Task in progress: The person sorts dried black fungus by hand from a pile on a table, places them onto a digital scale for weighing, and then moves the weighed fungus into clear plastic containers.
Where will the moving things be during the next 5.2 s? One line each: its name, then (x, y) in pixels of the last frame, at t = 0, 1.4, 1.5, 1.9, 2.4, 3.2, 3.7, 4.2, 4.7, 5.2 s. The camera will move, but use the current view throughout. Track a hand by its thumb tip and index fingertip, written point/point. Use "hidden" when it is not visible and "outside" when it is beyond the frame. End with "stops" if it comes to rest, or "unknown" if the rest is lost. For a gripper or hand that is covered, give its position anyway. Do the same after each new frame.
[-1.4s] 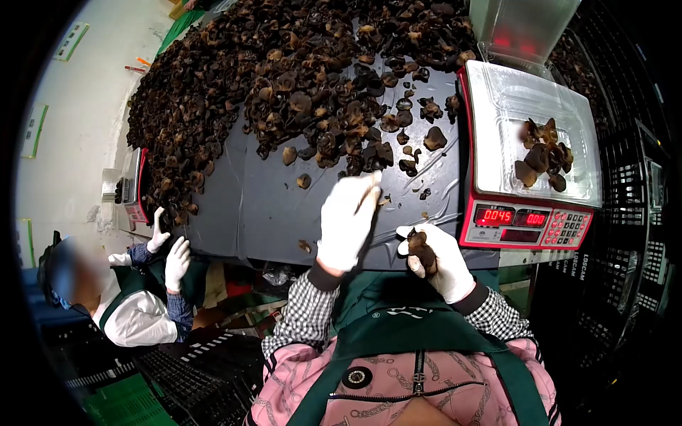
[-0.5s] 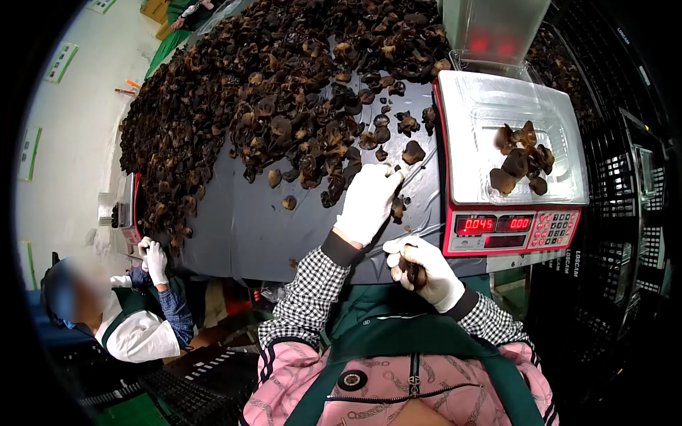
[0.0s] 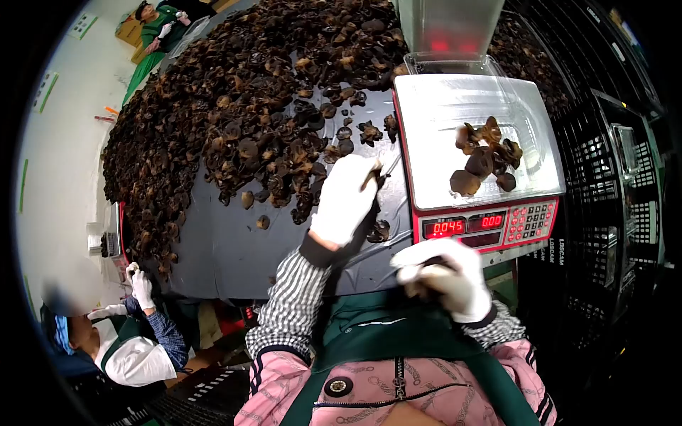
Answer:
handful of black fungus: (424, 285) (490, 160) (490, 160) hidden hidden hidden hidden hidden hidden hidden
handful of black fungus: hidden hidden hidden hidden hidden hidden hidden hidden (337, 283) (364, 299)
left hand: (371, 181)/(380, 168) (395, 136)/(390, 119) (389, 143)/(388, 135) (402, 131)/(399, 123) (309, 293)/(308, 283) (282, 190)/(272, 171) (246, 215)/(240, 204) (254, 186)/(248, 172) (324, 285)/(324, 275) (292, 250)/(285, 229)
right hand: (422, 269)/(406, 256) (526, 134)/(514, 116) (527, 134)/(516, 117) (516, 162)/(512, 138) (369, 252)/(352, 235) (358, 264)/(337, 249) (359, 266)/(344, 252) (365, 270)/(356, 265) (356, 254)/(322, 257) (353, 283)/(339, 260)

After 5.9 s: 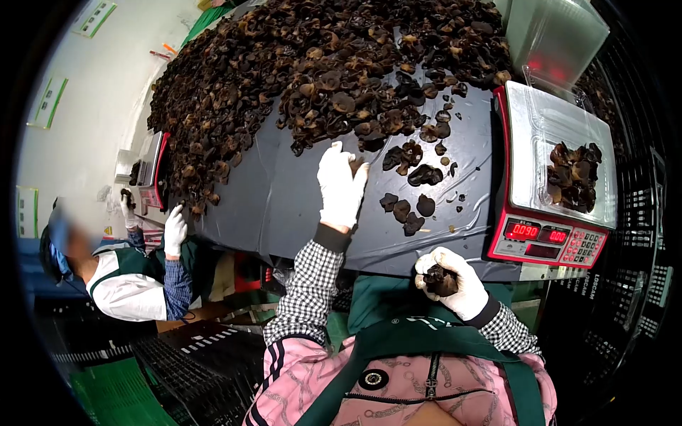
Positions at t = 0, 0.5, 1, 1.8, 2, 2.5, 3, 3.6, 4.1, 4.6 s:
handful of black fungus: (440, 281) (443, 283) (437, 179) (423, 208) (419, 210) (467, 226) (598, 178) (602, 184) (602, 184) hidden
handful of black fungus: hidden hidden hidden (397, 205) (393, 196) (367, 147) (549, 119) (567, 160) (557, 161) (557, 161)
left hand: (364, 167)/(349, 153) (396, 156)/(391, 142) (412, 162)/(418, 141) (408, 233)/(398, 187) (417, 229)/(413, 189) (376, 154)/(378, 135) (573, 121)/(564, 104) (576, 142)/(579, 117) (535, 127)/(533, 102) (443, 228)/(447, 217)
right hand: (442, 255)/(428, 266) (444, 254)/(429, 267) (443, 193)/(439, 157) (427, 214)/(423, 188) (423, 208)/(424, 190) (459, 228)/(468, 209) (597, 170)/(602, 156) (619, 155)/(612, 141) (614, 174)/(617, 156) (624, 196)/(627, 180)

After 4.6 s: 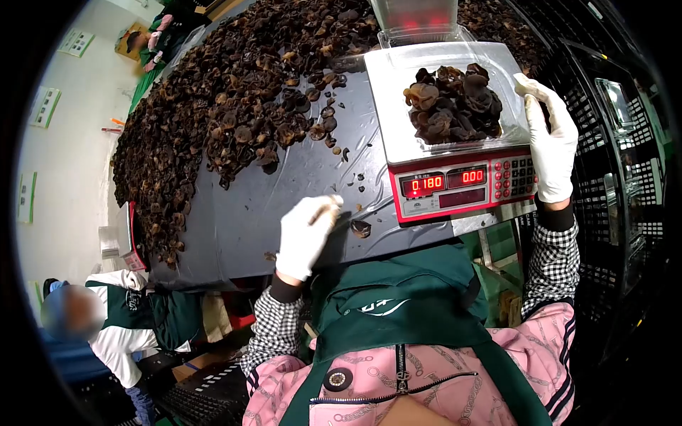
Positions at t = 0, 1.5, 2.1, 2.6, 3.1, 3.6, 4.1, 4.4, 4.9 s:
piece of black fungus: (360, 228) (401, 227) hidden hidden hidden hidden hidden hidden hidden
left hand: (335, 210)/(336, 200) (392, 208)/(413, 209) (263, 189)/(265, 189) (265, 169)/(265, 162) (277, 147)/(275, 138) (331, 123)/(325, 113) (427, 101)/(425, 68) (385, 76)/(375, 52) (381, 120)/(373, 97)
right hand: (527, 98)/(523, 80) (445, 187)/(435, 166) (487, 116)/(462, 89) (539, 99)/(535, 80) (499, 45)/(497, 39) (513, 65)/(507, 56) (474, 47)/(480, 37) (478, 42)/(472, 21) (524, 118)/(510, 102)

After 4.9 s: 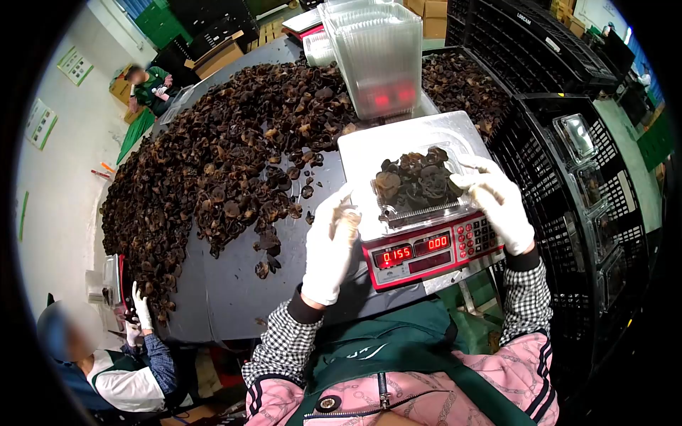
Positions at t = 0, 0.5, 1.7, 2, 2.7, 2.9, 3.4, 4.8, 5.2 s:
clear plastic clamshell container: (418, 185) (417, 190) (616, 188) (594, 187) hidden hidden hidden hidden hidden
clear plastic clamshell container: hidden hidden hidden hidden hidden hidden outside (406, 177) (406, 177)
small clump of black fungus: hidden hidden hidden hidden (264, 245) (264, 245) (265, 246) (408, 193) (408, 193)
left hand: (352, 210)/(345, 188) (378, 222)/(377, 199) (402, 239)/(397, 206) (279, 253)/(279, 235) (263, 293)/(240, 283) (263, 292)/(240, 281) (259, 269)/(249, 256) (303, 259)/(295, 237) (275, 194)/(273, 187)
right hand: (475, 190)/(462, 178) (477, 205)/(466, 206) (631, 186)/(626, 191) (611, 181)/(611, 189) (399, 22)/(382, 8) (406, 12)/(399, 12) outside (351, 292)/(335, 275) (328, 292)/(318, 284)

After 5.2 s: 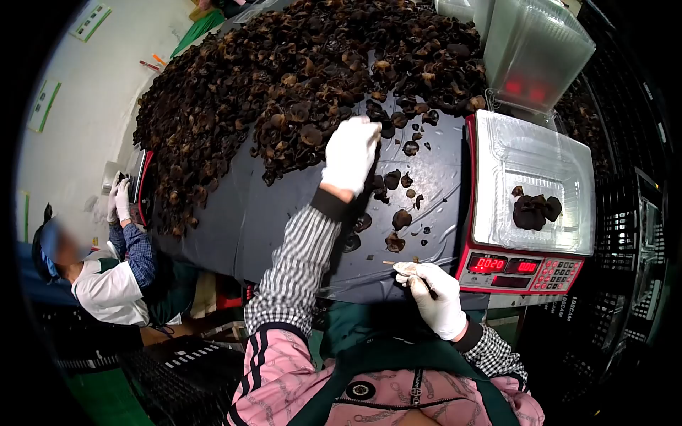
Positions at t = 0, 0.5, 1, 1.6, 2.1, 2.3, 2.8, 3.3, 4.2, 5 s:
large piece of black fungus: (378, 126) (391, 178) (409, 269) (382, 279) (392, 285) (389, 289) (301, 326) hidden hidden hidden
handful of black fungus: hidden hidden hidden hidden hidden hidden hidden (355, 252) (401, 303) (415, 301)
left hand: (378, 138)/(377, 129) (378, 184)/(385, 171) (393, 271)/(406, 257) (356, 273)/(371, 268) (279, 319)/(281, 307) (298, 310)/(294, 290) (304, 326)/(302, 309) (356, 255)/(355, 243) (342, 205)/(340, 168) (374, 249)/(378, 238)
right hand: (410, 280)/(404, 269) (432, 254)/(406, 247) (438, 248)/(401, 238) (409, 278)/(398, 268) (404, 285)/(396, 274) (398, 289)/(392, 278) (377, 304)/(370, 284) (395, 281)/(374, 276) (397, 281)/(378, 271) (419, 275)/(396, 270)

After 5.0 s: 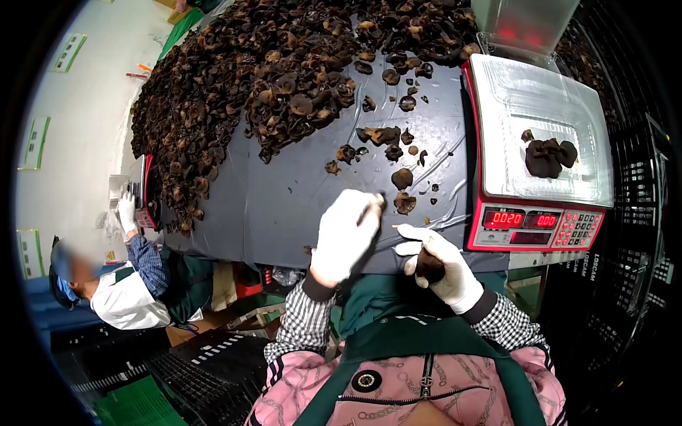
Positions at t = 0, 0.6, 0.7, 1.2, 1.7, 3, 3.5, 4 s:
handful of black fungus: (429, 266) (433, 272) (433, 271) (433, 264) (426, 251) (433, 257) (496, 214) (570, 149)
left hand: (379, 213)/(381, 201) (409, 187)/(413, 167) (409, 190)/(416, 174) (376, 144)/(384, 123) (389, 148)/(392, 129) (400, 80)/(398, 77) (560, 189)/(576, 157) (391, 157)/(371, 120)
right hand: (430, 236)/(406, 234) (428, 251)/(409, 231) (429, 250)/(409, 225) (431, 240)/(419, 237) (423, 239)/(411, 226) (421, 248)/(420, 247) (597, 138)/(603, 118) (592, 196)/(595, 166)

